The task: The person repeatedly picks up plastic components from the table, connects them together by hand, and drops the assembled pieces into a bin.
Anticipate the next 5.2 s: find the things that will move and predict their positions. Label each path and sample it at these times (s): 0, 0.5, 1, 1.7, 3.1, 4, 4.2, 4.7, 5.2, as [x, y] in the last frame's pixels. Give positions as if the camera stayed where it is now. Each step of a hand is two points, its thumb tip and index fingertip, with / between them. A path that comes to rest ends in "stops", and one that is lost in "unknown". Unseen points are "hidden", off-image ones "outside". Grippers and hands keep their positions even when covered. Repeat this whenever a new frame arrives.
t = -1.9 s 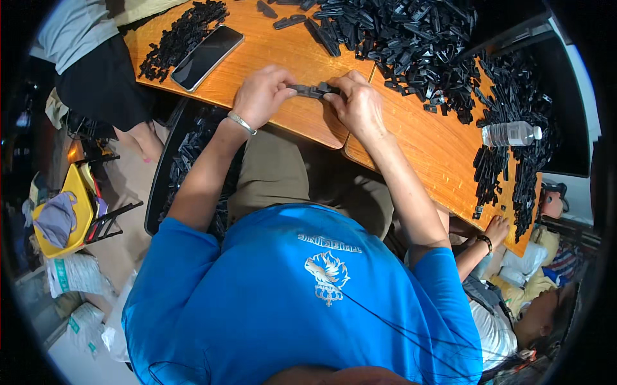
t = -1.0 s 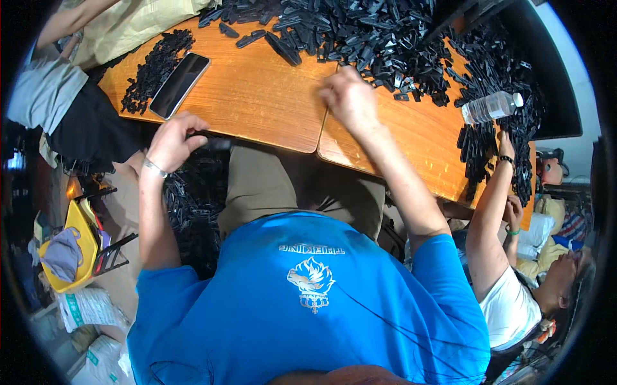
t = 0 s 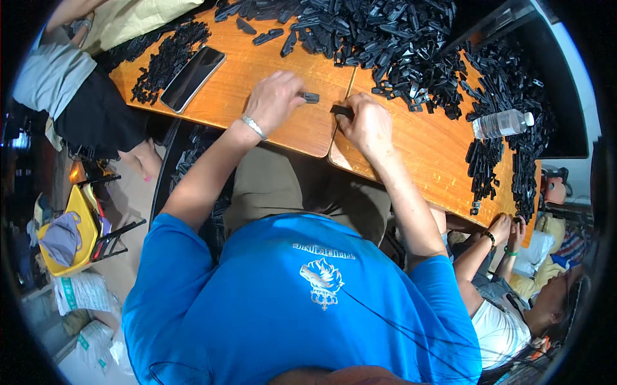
long black plastic clip body: [306, 97] [292, 101] [240, 124] hidden hidden hidden hidden hidden hidden
small black plastic clip piece: [341, 111] [318, 98] [251, 123] hidden hidden hidden hidden hidden hidden
long black plastic clip body: [288, 44] [288, 44] [288, 44] [297, 43] [264, 100] hidden hidden hidden hidden
small black plastic clip piece: hidden hidden hidden [343, 96] [275, 99] hidden hidden hidden hidden
long black plastic clip body: [267, 37] [267, 37] [267, 37] [267, 37] [267, 37] [284, 63] [290, 71] [295, 84] [289, 85]
small black plastic clip piece: hidden hidden hidden hidden hidden [350, 105] [318, 117] [316, 117] [318, 99]
small black plastic clip piece: hidden hidden hidden hidden hidden [347, 78] [312, 70] stops
left hand: [300, 99]/[298, 88] [289, 107]/[286, 99] [229, 125]/[231, 116] [292, 49]/[283, 46] [259, 107]/[256, 101] [277, 75]/[280, 59] [278, 82]/[285, 67] [284, 88]/[284, 77] [281, 91]/[278, 83]
right hand: [340, 116]/[348, 109] [320, 106]/[320, 93] [338, 102]/[337, 96] [345, 103]/[348, 92] [281, 105]/[279, 97] [370, 98]/[368, 84] [357, 98]/[357, 88] [315, 122]/[313, 111] [321, 106]/[323, 94]

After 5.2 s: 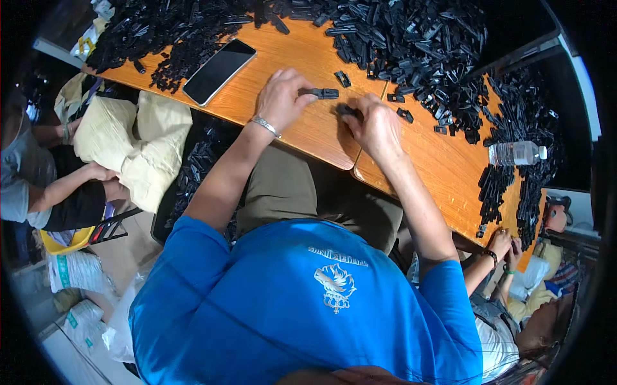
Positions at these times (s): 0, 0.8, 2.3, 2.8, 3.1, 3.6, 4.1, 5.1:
small black plastic clip piece: [347, 111] [323, 93] hidden hidden hidden hidden hidden hidden
long black plastic clip body: hidden hidden [302, 86] [298, 84] [253, 117] hidden hidden hidden
small black plastic clip piece: [342, 79] hidden [327, 84] [310, 83] [267, 117] hidden hidden hidden
small black plastic clip piece: hidden hidden hidden [384, 93] [384, 93] [360, 101] [362, 102] [360, 95]
left hand: [310, 98]/[308, 90] [306, 99]/[306, 90] [300, 91]/[295, 79] [301, 91]/[296, 83] [247, 118]/[246, 110] [273, 23]/[272, 13] [271, 25]/[273, 20] [261, 6]/outside
right hand: [349, 119]/[353, 107] [326, 102]/[326, 91] [327, 92]/[330, 82] [315, 90]/[312, 76] [326, 107]/[333, 102] [358, 110]/[365, 101] [356, 106]/[364, 105] [355, 106]/[361, 104]

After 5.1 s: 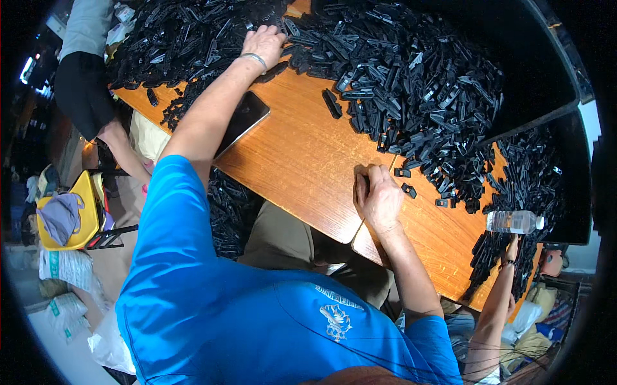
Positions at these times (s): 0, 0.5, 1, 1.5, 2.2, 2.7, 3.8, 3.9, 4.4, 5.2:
small black plastic clip piece: [366, 183] [364, 183] [364, 183] [363, 181] [364, 179] [364, 175] stops
left hand: [279, 50]/[283, 41] [260, 54]/[263, 47] [263, 50]/[263, 45] [298, 52]/[296, 47] [321, 65]/[325, 63] [277, 30]/[290, 24] [294, 31]/[288, 26] [294, 34]/[289, 30] [309, 46]/[299, 43] [290, 32]/[294, 27]

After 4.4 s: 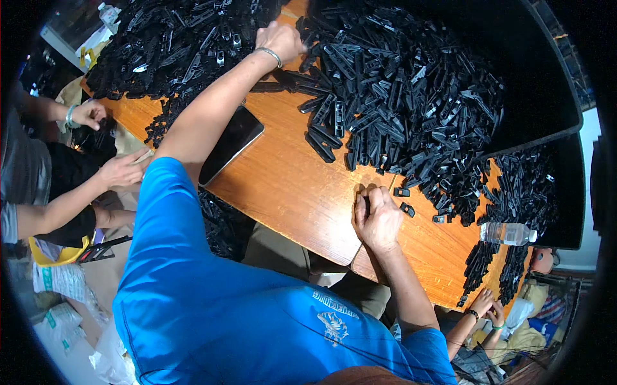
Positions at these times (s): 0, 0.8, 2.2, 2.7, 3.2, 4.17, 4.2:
left hand: [303, 52]/[293, 49] [283, 36]/[287, 30] [291, 49]/[295, 39] [278, 75]/[286, 60] [261, 80]/[282, 62] [291, 24]/[300, 14] [293, 26]/[300, 16]

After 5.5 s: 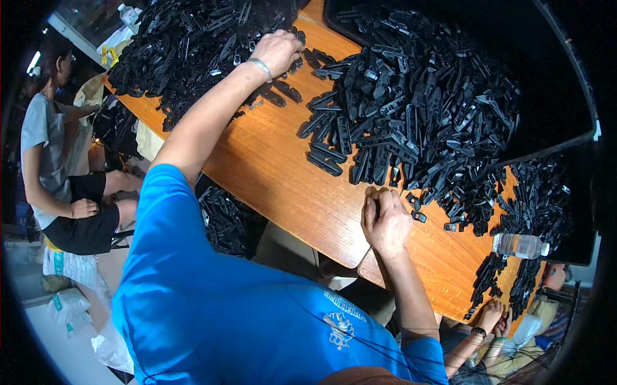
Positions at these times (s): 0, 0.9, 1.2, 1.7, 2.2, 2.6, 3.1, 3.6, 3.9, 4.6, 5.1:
long black plastic clip body: hidden hidden [289, 61] [311, 195] [322, 202] [333, 213] [340, 222] [333, 220] [335, 213] hidden hidden
small black plastic clip piece: [377, 207] [375, 203] hidden hidden hidden hidden hidden [356, 215] [359, 213] hidden hidden
small black plastic clip piece: hidden hidden hidden hidden hidden hidden hidden hidden hidden [419, 213] [393, 230]
left hand: [296, 55]/[300, 47] [294, 53]/[301, 44] [290, 64]/[293, 53] [318, 198]/[316, 170] [327, 209]/[332, 194] [327, 217]/[331, 207] [340, 238]/[336, 236] [324, 216]/[322, 205] [328, 216]/[328, 207] [260, 214]/[264, 206] [317, 172]/[315, 170]
right hand: [371, 199]/[375, 196] [370, 196]/[376, 193] [372, 195]/[378, 193] [367, 214]/[369, 202] [363, 231]/[364, 220] [358, 227]/[364, 217] [348, 231]/[349, 227] [355, 224]/[360, 212] [359, 221]/[361, 207] [413, 216]/[419, 206] [394, 231]/[395, 222]

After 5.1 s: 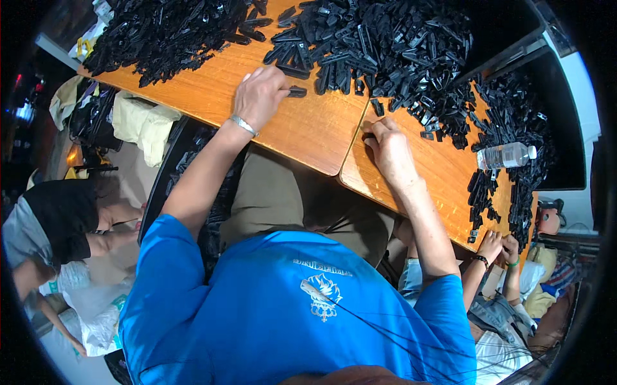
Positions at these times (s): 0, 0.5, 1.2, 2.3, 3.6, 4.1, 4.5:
long black plastic clip body: [292, 91] [294, 114] [291, 119] hidden hidden hidden hidden
small black plastic clip piece: [368, 137] [345, 134] [314, 117] hidden hidden hidden hidden
long black plastic clip body: [293, 71] [293, 71] [293, 71] [294, 76] [279, 109] hidden hidden
small black plastic clip piece: hidden hidden hidden [367, 118] [292, 107] hidden hidden
left hand: [284, 91]/[282, 88] [286, 127]/[282, 121] [290, 124]/[288, 117] [290, 78]/[287, 71] [284, 116]/[280, 108] [249, 108]/[255, 94] [299, 60]/[308, 55]
right hand: [370, 139]/[369, 128] [345, 141]/[347, 135] [316, 126]/[320, 113] [370, 122]/[373, 115] [295, 114]/[294, 104] [354, 108]/[355, 102] [353, 89]/[358, 82]

